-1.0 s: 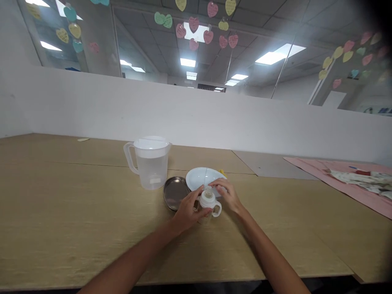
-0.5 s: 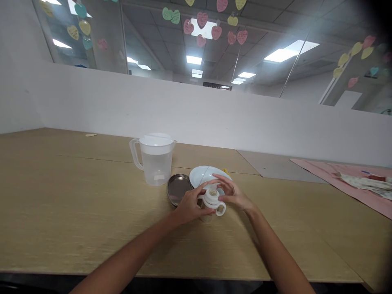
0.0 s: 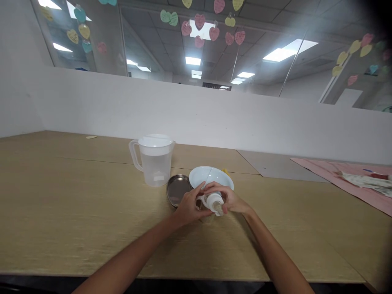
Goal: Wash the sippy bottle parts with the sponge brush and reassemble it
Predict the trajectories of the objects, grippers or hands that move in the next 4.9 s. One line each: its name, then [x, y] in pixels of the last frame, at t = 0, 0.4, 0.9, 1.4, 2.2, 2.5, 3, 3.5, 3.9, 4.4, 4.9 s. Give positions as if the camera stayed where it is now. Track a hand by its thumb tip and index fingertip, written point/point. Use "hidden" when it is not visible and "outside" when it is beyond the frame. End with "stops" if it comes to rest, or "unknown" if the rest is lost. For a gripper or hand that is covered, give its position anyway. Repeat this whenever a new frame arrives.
white screw collar: [214, 201] [226, 185] [228, 174] [225, 174] [222, 180] [220, 181] [217, 177] [210, 195] [209, 188] [196, 181] [195, 183]
clear silicone nipple: [218, 207] [232, 187] hidden hidden [223, 176] [221, 178] [223, 178] [219, 183] [215, 189] [219, 184] [216, 188]
left hand: [214, 214]/[207, 183] [214, 213]/[207, 184] [214, 213]/[208, 186] [214, 213]/[209, 186] [214, 212]/[210, 189] [214, 211]/[211, 190] [209, 202]/[205, 180] [215, 205]/[213, 185] [212, 199]/[212, 182] [200, 184]/[197, 176] [196, 185]/[197, 184]
right hand: [224, 213]/[206, 193] [236, 185]/[220, 183] [229, 174]/[225, 174] [224, 177]/[222, 172] [225, 177]/[222, 173] [217, 184]/[220, 178] [218, 183]/[219, 173] [213, 191]/[211, 188] [221, 184]/[214, 181] [221, 182]/[223, 180] [218, 185]/[218, 188]

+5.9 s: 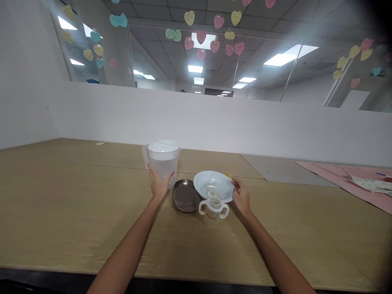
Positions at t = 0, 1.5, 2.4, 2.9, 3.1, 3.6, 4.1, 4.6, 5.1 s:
translucent lidded pitcher: hidden [184, 167] [192, 173] [179, 162] [169, 162] [164, 165] stops
yellow sponge brush with green handle: [230, 176] [230, 176] [230, 176] [230, 176] [230, 176] [230, 176] [232, 179] [242, 177] [236, 169]
right hand: [236, 190]/[232, 179] [235, 188]/[229, 184] [235, 187]/[229, 184] [235, 185]/[231, 182] [236, 185]/[233, 182] [243, 186]/[239, 184] [231, 194]/[233, 191] [247, 187]/[244, 183] [243, 180]/[239, 190]

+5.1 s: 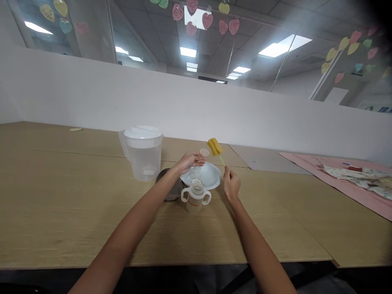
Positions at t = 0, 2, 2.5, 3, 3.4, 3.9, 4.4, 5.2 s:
straw with white weighted ball: [198, 163] hidden [167, 175] stops
yellow sponge brush with green handle: [220, 158] [214, 162] [213, 161] [213, 161] [215, 161] stops
right hand: [227, 168]/[223, 178] [222, 170]/[222, 179] [220, 171]/[221, 180] [220, 171]/[221, 179] stops

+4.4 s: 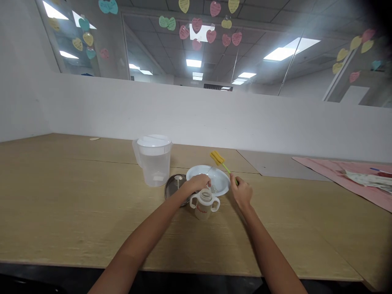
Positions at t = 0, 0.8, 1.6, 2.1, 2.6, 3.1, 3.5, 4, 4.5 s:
white screw collar: hidden hidden [203, 186] [203, 186] [203, 185] [205, 168] [180, 177] [176, 190] [176, 190]
left hand: [207, 192]/[210, 188] [215, 187]/[213, 188] unknown

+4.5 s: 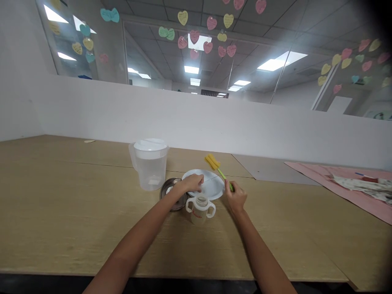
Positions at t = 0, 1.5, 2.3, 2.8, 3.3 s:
clear bottle with white handles: [200, 210] [200, 210] [201, 210] [217, 187] [192, 165]
clear plastic cap: [202, 186] [174, 182] stops
left hand: [200, 190]/[202, 184] [173, 181]/[178, 177] [204, 214]/[210, 200] [216, 184]/[220, 172] [202, 171]/[202, 156]

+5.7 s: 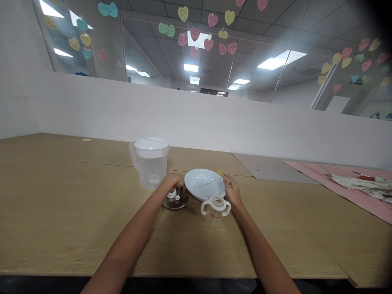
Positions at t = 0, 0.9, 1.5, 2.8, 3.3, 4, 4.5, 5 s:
straw with white weighted ball: [178, 191] [185, 174] [202, 174] [208, 176] [210, 177] [210, 177] [210, 177] [215, 176]
yellow sponge brush with green handle: [224, 179] [223, 177] [228, 187] stops
left hand: [182, 190]/[179, 191] [187, 169]/[188, 171] [201, 168]/[205, 170] [209, 172]/[211, 172] [211, 174]/[213, 174] [213, 177]/[215, 175] [213, 177]/[215, 175] [217, 176]/[217, 175]
right hand: [225, 180]/[223, 176] [223, 178]/[221, 176] [241, 177]/[245, 176] [240, 176]/[243, 175] [241, 175]/[244, 174] [236, 175]/[239, 172] [231, 175]/[233, 172] [237, 174]/[240, 173]

